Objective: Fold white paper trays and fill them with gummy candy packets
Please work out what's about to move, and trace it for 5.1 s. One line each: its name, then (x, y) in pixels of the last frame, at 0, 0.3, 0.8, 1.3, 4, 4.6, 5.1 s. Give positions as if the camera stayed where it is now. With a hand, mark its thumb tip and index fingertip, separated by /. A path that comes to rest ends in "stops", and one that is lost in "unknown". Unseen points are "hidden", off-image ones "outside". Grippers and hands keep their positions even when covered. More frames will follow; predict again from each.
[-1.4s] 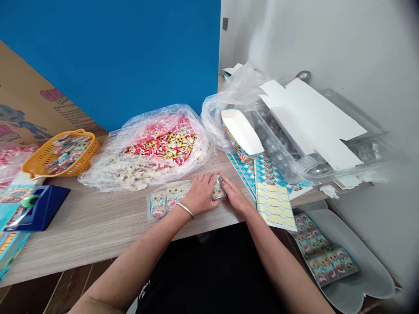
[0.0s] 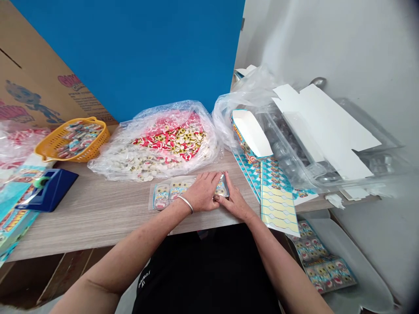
blue tape dispenser: (50, 190) (50, 190) (50, 190) (50, 190) (50, 190) (67, 189) (64, 186)
right hand: (215, 196)/(226, 171) (216, 196)/(224, 171) (215, 196)/(223, 172) (221, 191)/(224, 172) (60, 200)/(68, 201) (79, 202)/(78, 204) (103, 177)/(112, 176)

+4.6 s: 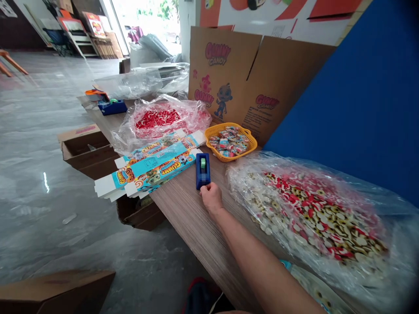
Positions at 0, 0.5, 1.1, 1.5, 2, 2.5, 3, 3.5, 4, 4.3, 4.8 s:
clear plastic tray of gummy candy packets: hidden (320, 312) outside outside outside outside outside outside outside outside outside
right hand: (204, 189)/(202, 190) (364, 288)/(364, 287) outside outside outside outside outside outside outside outside outside

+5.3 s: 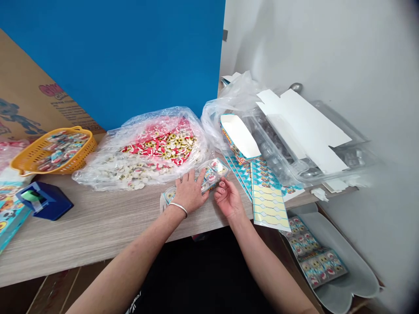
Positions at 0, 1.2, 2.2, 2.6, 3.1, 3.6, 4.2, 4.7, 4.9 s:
left hand: (207, 190)/(205, 169) (206, 193)/(204, 169) (194, 205)/(202, 174) (192, 209)/(202, 175) (191, 210)/(203, 175) unknown
right hand: (224, 178)/(223, 179) (210, 187)/(210, 189) (196, 199)/(195, 202) (193, 202)/(194, 206) (190, 204)/(195, 210) (215, 191)/(210, 184) (215, 189)/(207, 183) (225, 182)/(220, 177) (223, 180)/(220, 176)

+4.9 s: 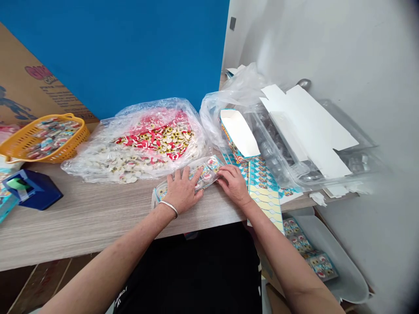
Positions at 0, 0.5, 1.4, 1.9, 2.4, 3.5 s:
right hand: (218, 179)/(215, 174) (213, 180)/(215, 174) (223, 177)/(222, 177) (225, 174)/(225, 177) (219, 176)/(218, 178) (212, 180)/(217, 185)

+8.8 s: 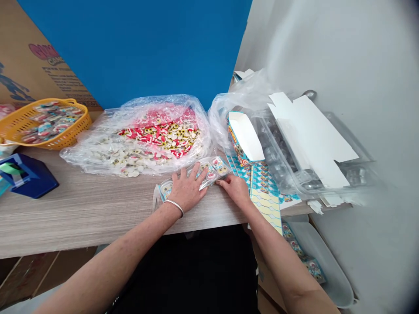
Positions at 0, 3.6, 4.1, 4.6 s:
left hand: (207, 187)/(208, 169) (182, 205)/(188, 190) (178, 207)/(187, 187) (179, 209)/(187, 187)
right hand: (217, 181)/(226, 187) (39, 197)/(51, 197) (178, 209)/(184, 212) (181, 208)/(188, 211)

